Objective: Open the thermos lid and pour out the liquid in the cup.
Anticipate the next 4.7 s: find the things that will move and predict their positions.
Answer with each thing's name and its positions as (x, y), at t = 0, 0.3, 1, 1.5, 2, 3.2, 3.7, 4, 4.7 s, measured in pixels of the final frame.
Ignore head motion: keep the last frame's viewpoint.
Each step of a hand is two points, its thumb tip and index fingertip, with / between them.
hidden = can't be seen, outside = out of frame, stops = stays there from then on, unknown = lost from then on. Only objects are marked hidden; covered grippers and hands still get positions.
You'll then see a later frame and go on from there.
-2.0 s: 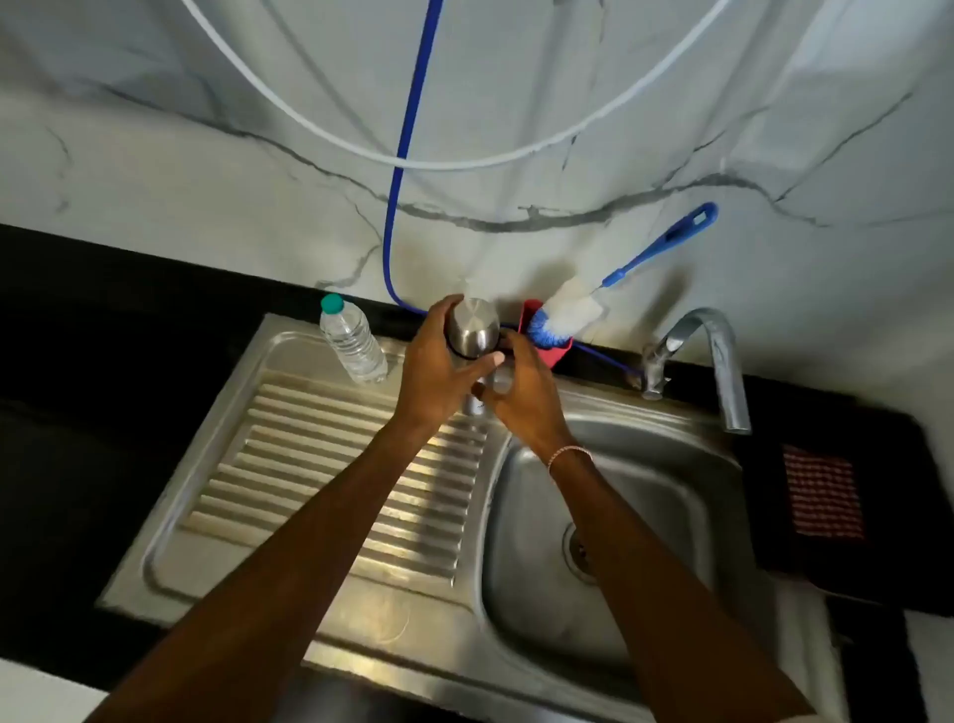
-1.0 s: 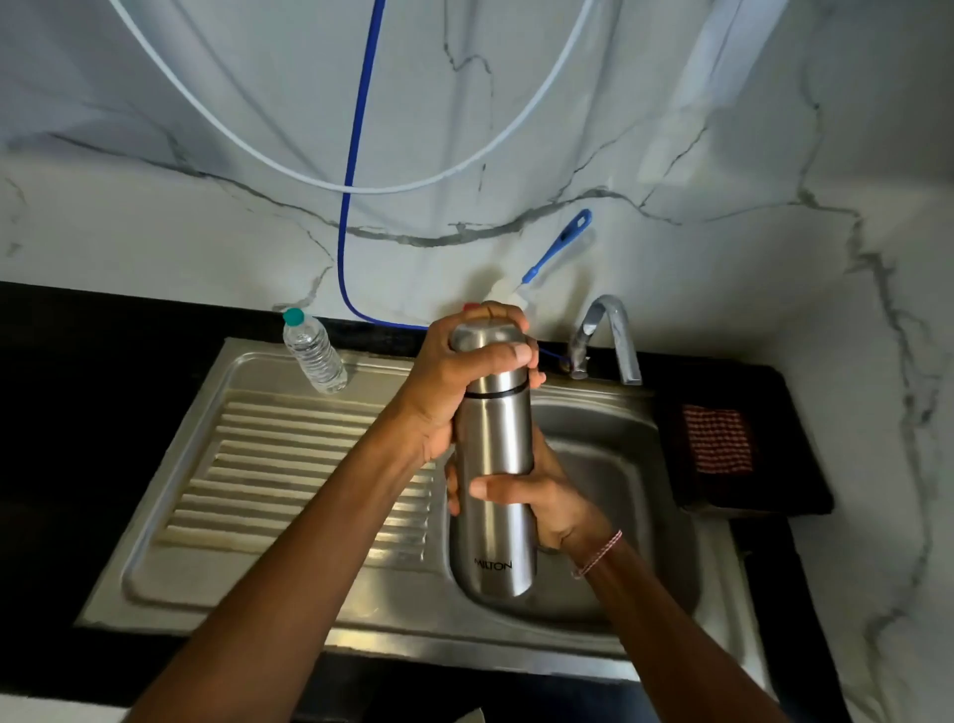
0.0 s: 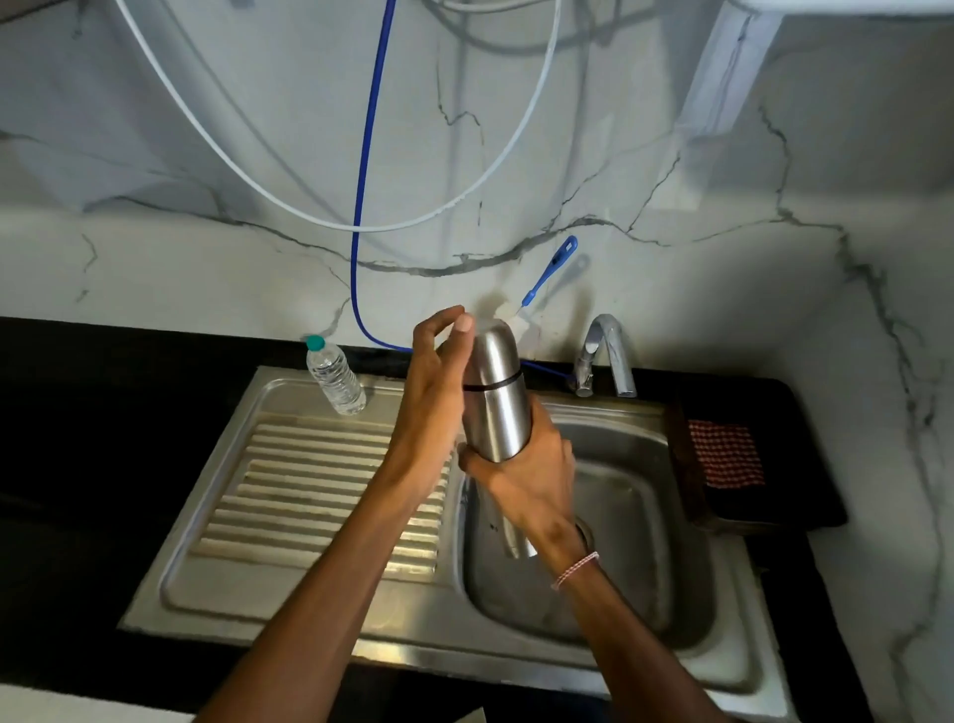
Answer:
stainless steel thermos body: (505, 462) (482, 476) (529, 452) (533, 467) (556, 465) (501, 542) (501, 542) (521, 531) (527, 523)
steel thermos cup lid: (486, 353) (457, 349) (505, 331) (483, 329) (468, 381) (370, 599) (377, 603) stops
black thermos stopper: hidden hidden hidden (495, 365) (536, 358) (490, 488) (478, 454) (494, 429) (495, 426)
left hand: (473, 319)/(469, 316) (430, 286)/(465, 299) (520, 343)/(469, 282) (526, 324)/(464, 303) (482, 399)/(457, 356) (387, 626)/(368, 573) (466, 450)/(488, 430) (547, 447)/(527, 431) (541, 394)/(545, 407)
right hand: (455, 456)/(498, 400) (439, 469)/(463, 410) (480, 443)/(511, 385) (481, 464)/(521, 405) (505, 464)/(547, 411) (470, 565)/(488, 502) (464, 557)/(473, 493) (483, 542)/(483, 483) (490, 543)/(478, 477)

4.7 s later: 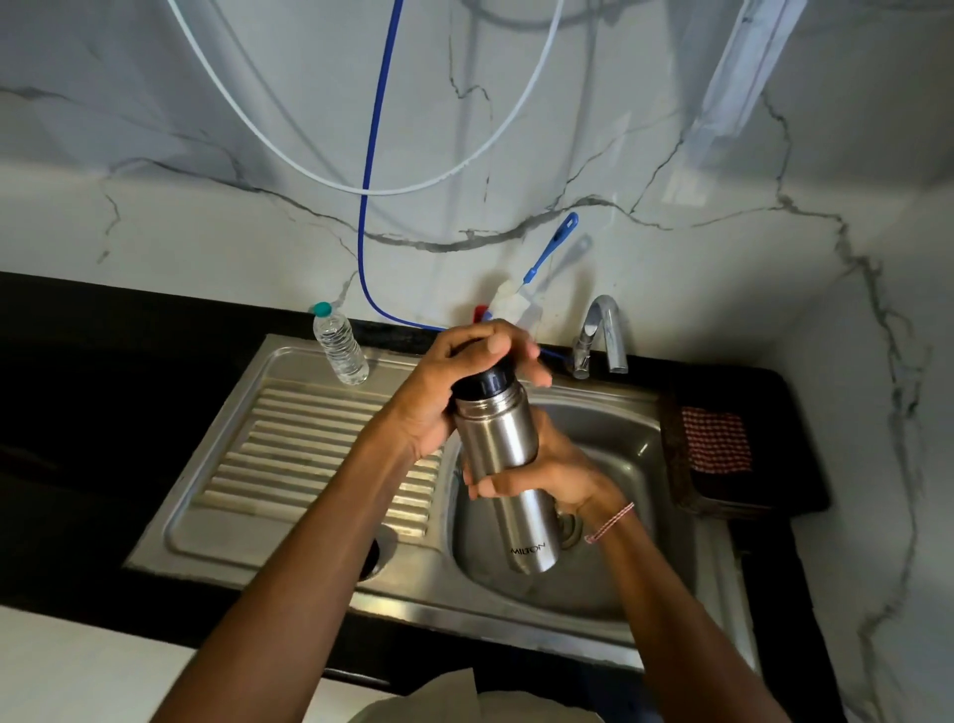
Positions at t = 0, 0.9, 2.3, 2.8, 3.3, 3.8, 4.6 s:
stainless steel thermos body: (510, 474) (515, 460) (536, 450) (552, 442) (526, 468) (477, 476) (481, 471)
black thermos stopper: (481, 371) (484, 355) (472, 362) (475, 382) (405, 443) (374, 477) (387, 445)
left hand: (525, 340)/(531, 359) (462, 279)/(513, 342) (483, 346)/(472, 343) (496, 421)/(480, 353) (426, 469)/(402, 426) (386, 494)/(371, 458) (388, 453)/(361, 432)
right hand: (474, 488)/(467, 431) (465, 459)/(491, 399) (491, 447)/(538, 399) (508, 445)/(551, 398) (487, 482)/(519, 433) (444, 495)/(474, 443) (446, 481)/(483, 442)

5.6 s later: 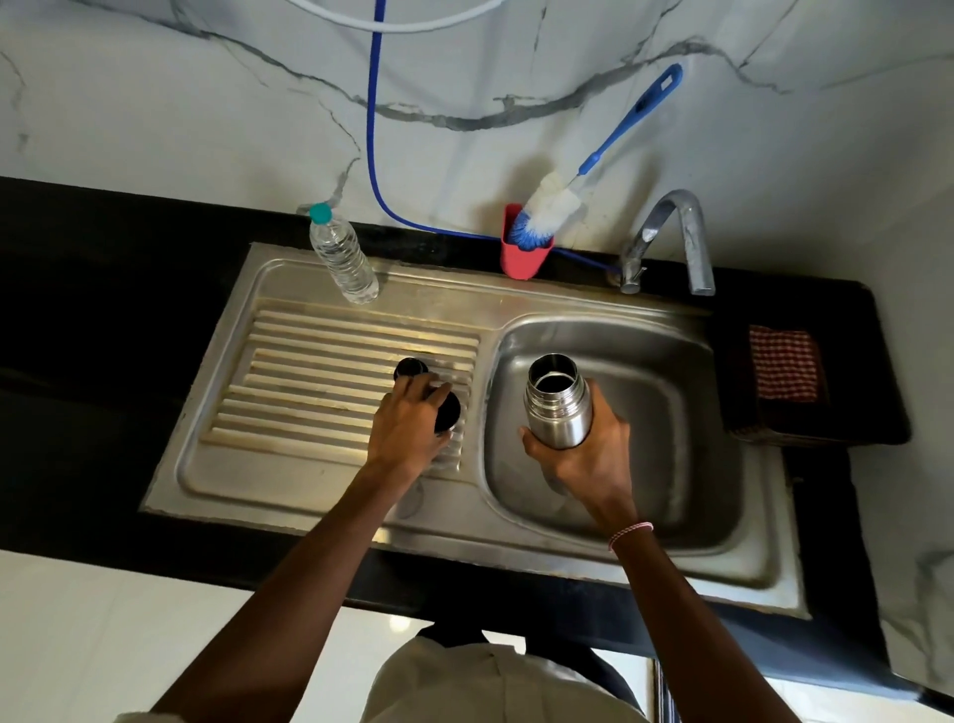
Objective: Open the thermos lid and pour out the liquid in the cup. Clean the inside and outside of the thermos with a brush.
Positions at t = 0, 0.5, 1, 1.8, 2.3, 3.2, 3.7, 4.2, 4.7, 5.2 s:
stainless steel thermos body: (559, 420) (585, 430) (592, 473) (610, 473) (624, 464) (622, 395) (619, 397) (617, 399) (563, 437) (513, 353)
left hand: (452, 434)/(445, 382) (458, 468)/(398, 415) (448, 486)/(403, 432) (446, 487)/(404, 433) (446, 487)/(404, 433) (446, 487)/(403, 434) (445, 487)/(401, 434) (447, 487)/(403, 432) (445, 443)/(430, 431) (535, 385)/(491, 313)
right hand: (519, 437)/(559, 390) (555, 448)/(580, 393) (565, 496)/(574, 437) (579, 501)/(585, 437) (592, 498)/(588, 430) (595, 415)/(582, 387) unknown

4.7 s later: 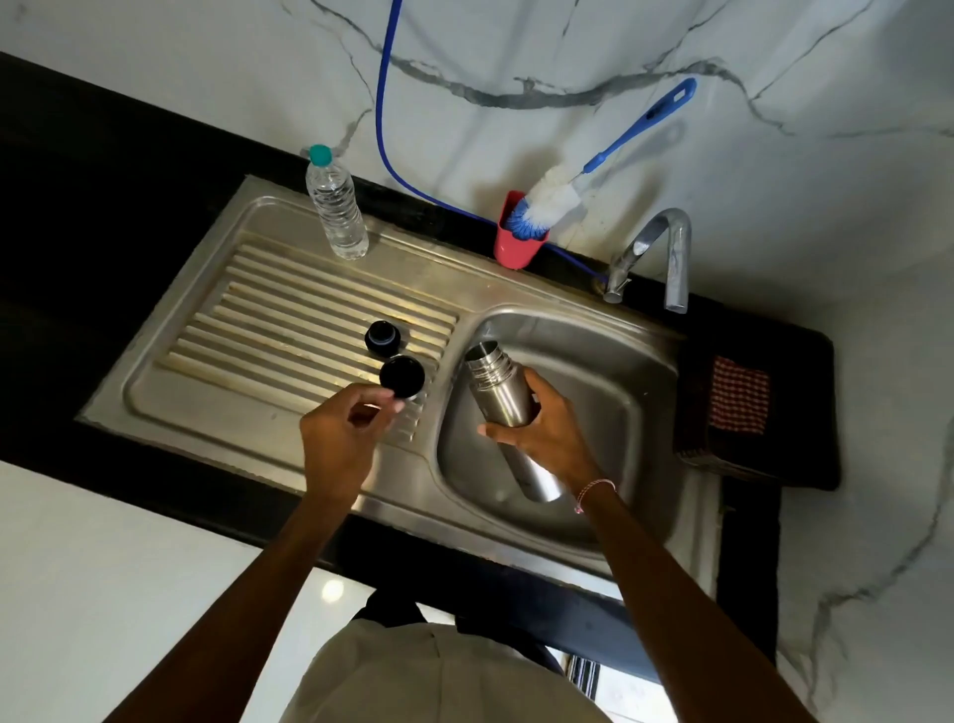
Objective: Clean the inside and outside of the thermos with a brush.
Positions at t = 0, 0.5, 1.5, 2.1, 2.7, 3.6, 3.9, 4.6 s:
stainless steel thermos body: (516, 422) (481, 328) (422, 286) (421, 288) (431, 285) (441, 283) (432, 271) (408, 263)
blue and white bottle brush: (584, 170) (584, 170) (593, 159) (594, 153) (601, 154) (667, 261) (676, 287) (671, 278)
left hand: (399, 406)/(388, 391) (498, 365)/(469, 286) (463, 303)/(418, 242) (460, 309)/(418, 247) (470, 309)/(430, 238) (476, 306)/(445, 247) (457, 298)/(443, 242) (429, 314)/(443, 249)
right hand: (477, 432)/(504, 373) (468, 350)/(491, 287) (615, 137)/(624, 123) (618, 107)/(619, 103) (639, 121)/(633, 112) (697, 285)/(718, 270) (721, 322)/(737, 301) (755, 284)/(745, 276)

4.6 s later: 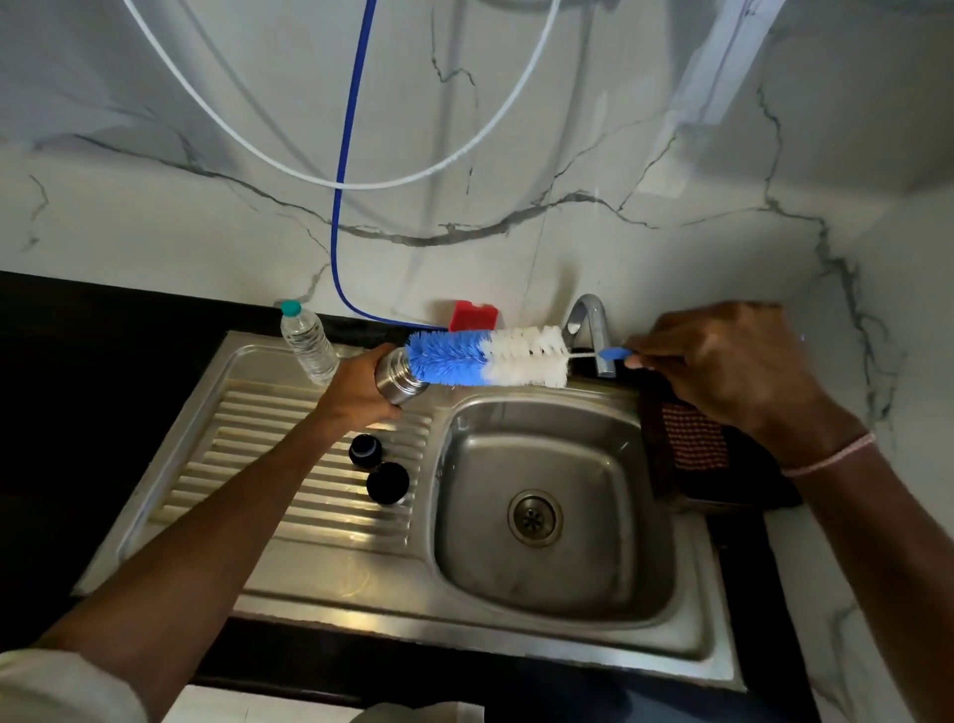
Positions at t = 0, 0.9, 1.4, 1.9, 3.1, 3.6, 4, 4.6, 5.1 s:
stainless steel thermos body: (376, 382) (430, 399) (435, 411) (430, 418) (425, 435) (414, 436) (406, 447) (385, 427) (391, 419)
blue and white bottle brush: (584, 355) (511, 393) (524, 417) (516, 435) (525, 426) (530, 428) (529, 453) (527, 433) (505, 427)
left hand: (400, 421)/(404, 364) (464, 426)/(455, 371) (461, 444)/(466, 389) (459, 452)/(461, 398) (453, 471)/(459, 412) (446, 470)/(452, 413) (431, 479)/(441, 424) (416, 462)/(425, 407) (419, 452)/(433, 398)
right hand: (638, 351)/(630, 346) (547, 392)/(551, 407) (558, 408)/(578, 431) (551, 440)/(570, 464) (574, 433)/(597, 425) (582, 437)/(603, 435) (565, 449)/(607, 476) (585, 436)/(601, 444) (559, 427)/(572, 443)

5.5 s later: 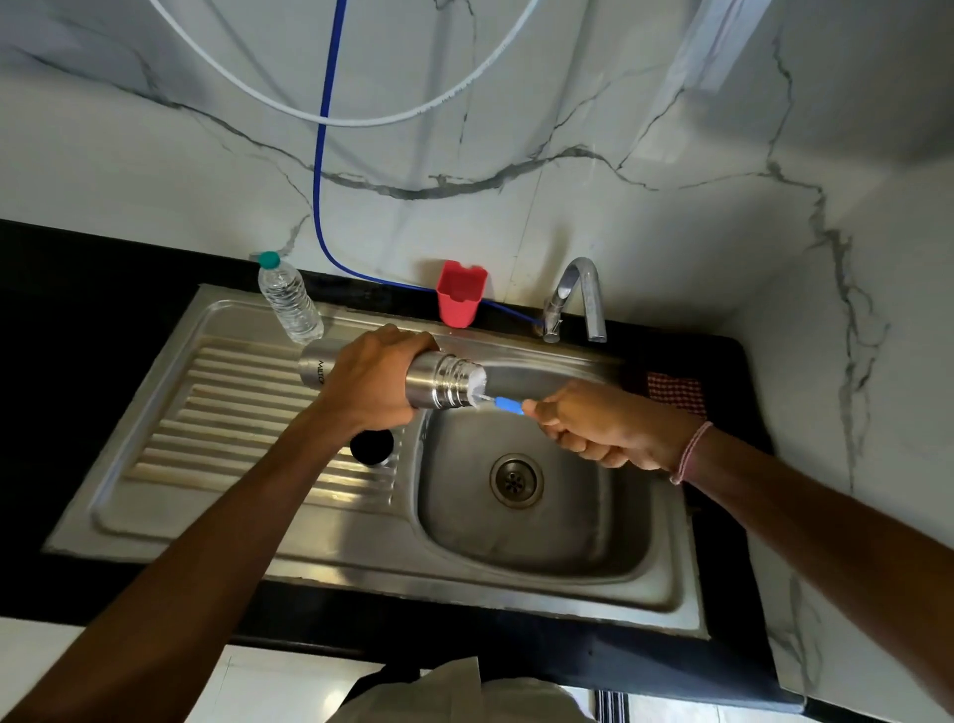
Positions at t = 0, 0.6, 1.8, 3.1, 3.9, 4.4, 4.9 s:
stainless steel thermos body: (389, 374) (403, 387) (384, 384) (377, 390) (399, 403) (379, 394) (381, 388)
blue and white bottle brush: (489, 400) (500, 406) (511, 392) (511, 391) (498, 406) (507, 406) (537, 392)
left hand: (415, 408)/(428, 355) (425, 419)/(443, 369) (411, 417)/(421, 364) (405, 422)/(417, 371) (425, 431)/(441, 380) (410, 427)/(422, 376) (411, 422)/(424, 369)
right hand: (526, 391)/(552, 419) (541, 409)/(569, 436) (577, 410)/(563, 398) (583, 402)/(593, 398) (543, 414)/(566, 418) (564, 422)/(582, 426) (602, 409)/(616, 401)

